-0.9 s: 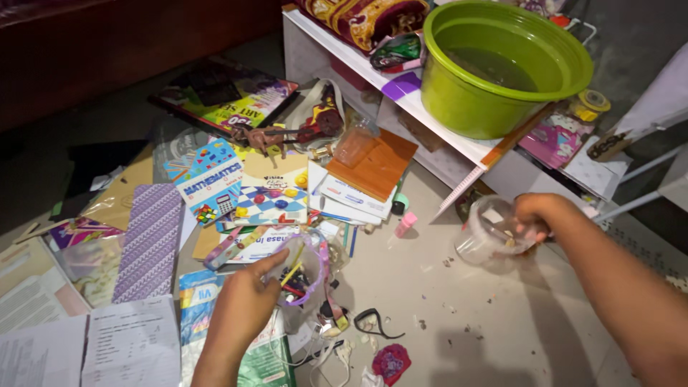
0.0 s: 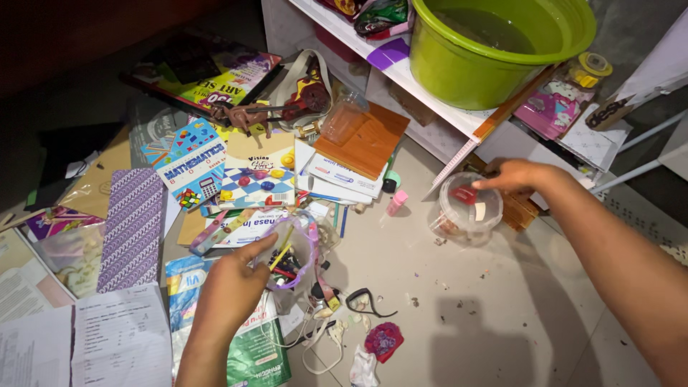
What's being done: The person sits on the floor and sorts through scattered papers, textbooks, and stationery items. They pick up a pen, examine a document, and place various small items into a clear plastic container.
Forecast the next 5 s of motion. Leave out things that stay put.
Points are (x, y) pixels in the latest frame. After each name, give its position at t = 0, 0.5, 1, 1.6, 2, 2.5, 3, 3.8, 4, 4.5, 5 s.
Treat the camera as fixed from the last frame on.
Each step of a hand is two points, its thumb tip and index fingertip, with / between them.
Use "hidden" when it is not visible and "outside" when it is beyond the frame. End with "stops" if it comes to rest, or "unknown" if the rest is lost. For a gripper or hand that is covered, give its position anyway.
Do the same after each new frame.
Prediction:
clear container with purple rim: (286, 256) (285, 264) (279, 276) (264, 283) (277, 282) (268, 288) (262, 287) (264, 288) (263, 288) (263, 288) (270, 291)
curved black strap: (364, 301) (364, 301) (364, 301) (351, 303) (296, 249) (268, 265) hidden hidden hidden hidden hidden
small whitish piece: hidden hidden hidden hidden hidden hidden hidden hidden hidden (342, 266) (262, 275)
left hand: (266, 270)/(273, 237) (261, 284)/(271, 250) (256, 290)/(267, 256) (241, 301)/(252, 266) (256, 305)/(262, 268) (247, 308)/(251, 272) (241, 313)/(242, 260) (244, 311)/(246, 259) (244, 311)/(246, 260) (245, 311)/(247, 260) (252, 308)/(254, 261)
right hand: (477, 189)/(492, 173) (432, 237)/(432, 235) (365, 234)/(370, 234) (358, 293)/(354, 284) (309, 245)/(303, 234) (295, 272)/(284, 263) (299, 248)/(293, 252) (356, 339)/(333, 326) (350, 335)/(336, 328) (348, 276)/(339, 266) (274, 255)/(265, 252)

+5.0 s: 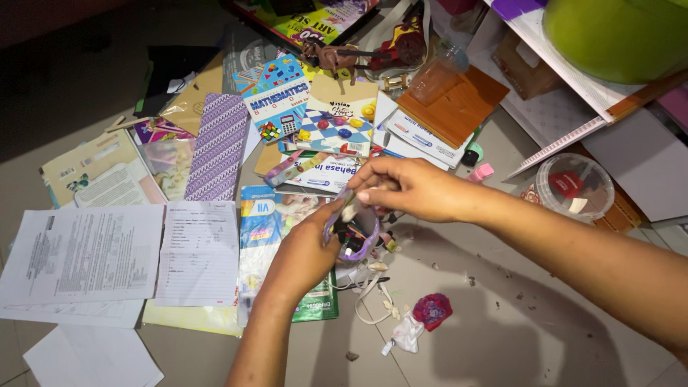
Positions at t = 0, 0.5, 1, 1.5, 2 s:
clear container with purple rim: (353, 230) (341, 221) (336, 223) (343, 221) (309, 214)
left hand: (334, 241)/(341, 197) (317, 235)/(323, 195) (313, 236)/(324, 197) (319, 236)/(330, 197) (288, 226)/(297, 190)
right hand: (367, 194)/(354, 191) (405, 240)/(403, 238) (398, 243)/(400, 241) (370, 192)/(368, 181) (382, 276)/(372, 265)

